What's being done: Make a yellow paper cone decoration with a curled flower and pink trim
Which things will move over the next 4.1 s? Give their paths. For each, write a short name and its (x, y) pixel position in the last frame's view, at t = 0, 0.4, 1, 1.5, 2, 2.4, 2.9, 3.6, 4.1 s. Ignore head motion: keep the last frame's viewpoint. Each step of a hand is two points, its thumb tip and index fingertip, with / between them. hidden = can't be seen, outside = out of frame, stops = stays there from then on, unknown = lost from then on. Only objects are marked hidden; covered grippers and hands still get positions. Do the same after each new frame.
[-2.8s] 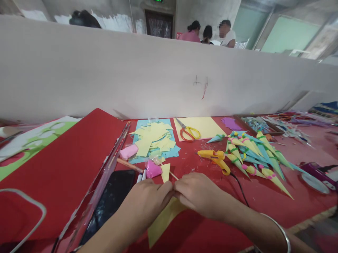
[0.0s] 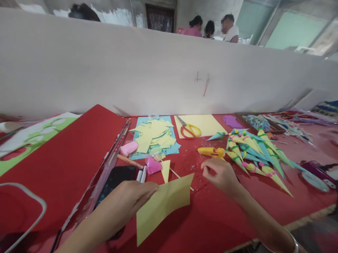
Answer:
yellow square paper sheet: (163, 203) (180, 205) (184, 203) (178, 216) (166, 203) (180, 209) (179, 209) (173, 183) (176, 194)
left hand: (156, 188)/(155, 204) (171, 186)/(170, 193) (149, 176)/(153, 174) (176, 192)/(169, 204) (160, 191)/(155, 203) (171, 190)/(168, 197) (160, 184)/(155, 198) (166, 182)/(174, 180) (189, 238)/(188, 196)
right hand: (204, 167)/(200, 172) (178, 187)/(184, 195) (192, 186)/(196, 196) (187, 192)/(188, 201) (209, 171)/(205, 176) (179, 192)/(184, 198) (188, 188)/(190, 198) (193, 173)/(191, 175) (169, 239)/(177, 191)

